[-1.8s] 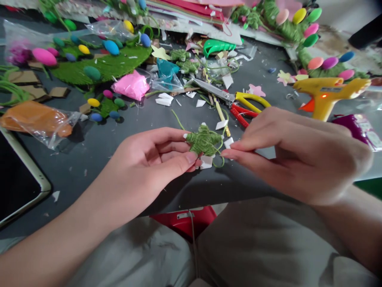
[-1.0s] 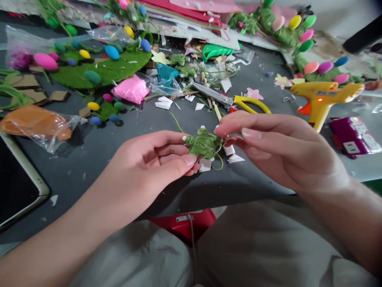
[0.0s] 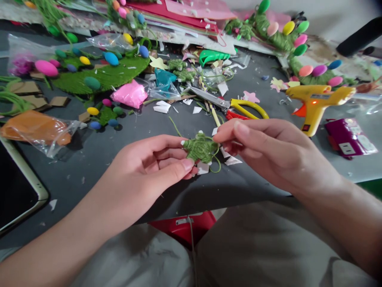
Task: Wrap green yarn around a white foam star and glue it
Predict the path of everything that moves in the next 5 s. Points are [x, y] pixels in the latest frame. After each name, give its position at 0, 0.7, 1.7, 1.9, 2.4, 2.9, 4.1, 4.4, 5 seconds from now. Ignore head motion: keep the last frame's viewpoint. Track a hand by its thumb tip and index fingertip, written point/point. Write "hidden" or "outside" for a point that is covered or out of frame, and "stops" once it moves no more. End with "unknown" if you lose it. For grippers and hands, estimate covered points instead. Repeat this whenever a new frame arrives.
right hand: [233, 128]/[219, 142] [235, 130]/[234, 152] [233, 137]/[228, 152] [230, 146]/[218, 147] [228, 155]/[221, 151] [226, 158]/[220, 154] [227, 162]/[228, 162] [230, 147]/[223, 157] [227, 152]/[220, 157]

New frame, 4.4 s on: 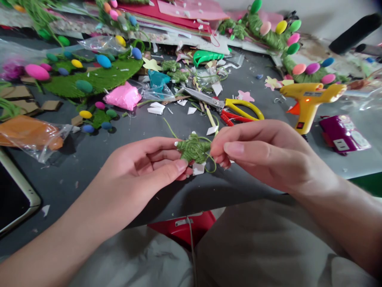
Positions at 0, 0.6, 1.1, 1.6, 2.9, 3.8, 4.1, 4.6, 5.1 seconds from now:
left hand: [193, 160]/[187, 146] [192, 161]/[187, 145] [193, 158]/[188, 148] [190, 161]/[188, 149] [189, 156]/[185, 146] [198, 173]/[192, 142] [196, 170]/[188, 144] [196, 168]/[190, 145] [195, 166]/[189, 145]
right hand: [221, 148]/[215, 158] [218, 153]/[213, 158] [219, 155]/[209, 153] [205, 181]/[188, 154] [209, 172]/[192, 149] [208, 148]/[201, 159] [207, 149]/[203, 160] [207, 154]/[202, 155] [215, 163]/[201, 156]

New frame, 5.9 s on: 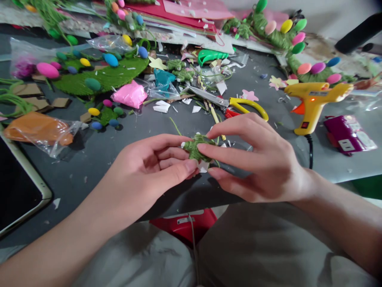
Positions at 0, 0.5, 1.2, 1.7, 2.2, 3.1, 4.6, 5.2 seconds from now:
green yarn-wrapped foam star: [197, 147] [197, 148] [196, 147] [195, 148] [196, 148] [200, 146] [195, 154] [193, 155]
left hand: [200, 166]/[194, 144] [201, 163]/[195, 144] [202, 160]/[195, 144] [199, 160]/[193, 145] [198, 161]/[192, 145] [200, 157]/[192, 143] [196, 150]/[199, 148] [196, 155]/[194, 150]
right hand: [217, 171]/[200, 159] [216, 170]/[202, 160] [218, 171]/[203, 154] [214, 174]/[200, 154] [213, 174]/[199, 155] [226, 140]/[230, 147] [211, 160]/[202, 165] [211, 168]/[202, 175]

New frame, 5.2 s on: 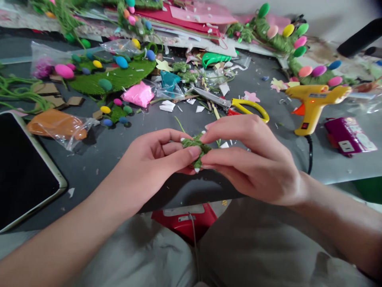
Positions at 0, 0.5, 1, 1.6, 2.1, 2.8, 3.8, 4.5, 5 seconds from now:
green yarn-wrapped foam star: [197, 150] [193, 145] [198, 149] [199, 151] [200, 151] [199, 149] [199, 141] [190, 135] [194, 136]
left hand: [200, 150]/[198, 146] [197, 142]/[190, 140] [201, 152]/[195, 144] [203, 157]/[197, 145] [207, 153]/[200, 143] [203, 156]/[202, 140] [200, 152]/[194, 138] [192, 144]/[186, 129] [190, 147]/[189, 128]

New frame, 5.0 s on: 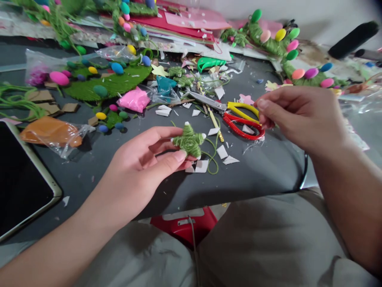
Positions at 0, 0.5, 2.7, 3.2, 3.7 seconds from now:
green yarn-wrapped foam star: [189, 141] [183, 141] [176, 147] [186, 154] [194, 160]
loose green yarn strand: [213, 148] [213, 148] [270, 109] [256, 127] [256, 119]
left hand: [186, 152]/[184, 133] [166, 152]/[184, 139] [160, 151]/[171, 154] unknown
right hand: [256, 106]/[259, 114] [232, 136]/[230, 136] [282, 100]/[288, 83] [264, 105]/[266, 88] [254, 114]/[251, 101]

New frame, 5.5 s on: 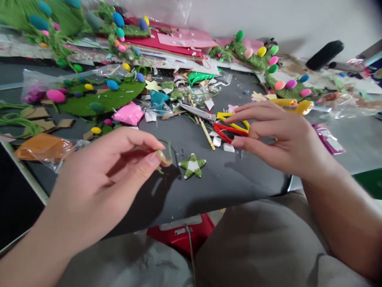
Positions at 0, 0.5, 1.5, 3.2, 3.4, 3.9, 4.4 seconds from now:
loose green yarn strand: hidden [162, 152] [151, 144] stops
yellow hot glue gun: [291, 107] [291, 107] [297, 118] [237, 163] [236, 164] [238, 165] [242, 166]
right hand: [238, 143]/[242, 148] [253, 137]/[254, 137] [272, 129]/[272, 131] [231, 184]/[232, 188] [231, 186]/[236, 191] [232, 186]/[232, 191] [237, 189]/[227, 187]

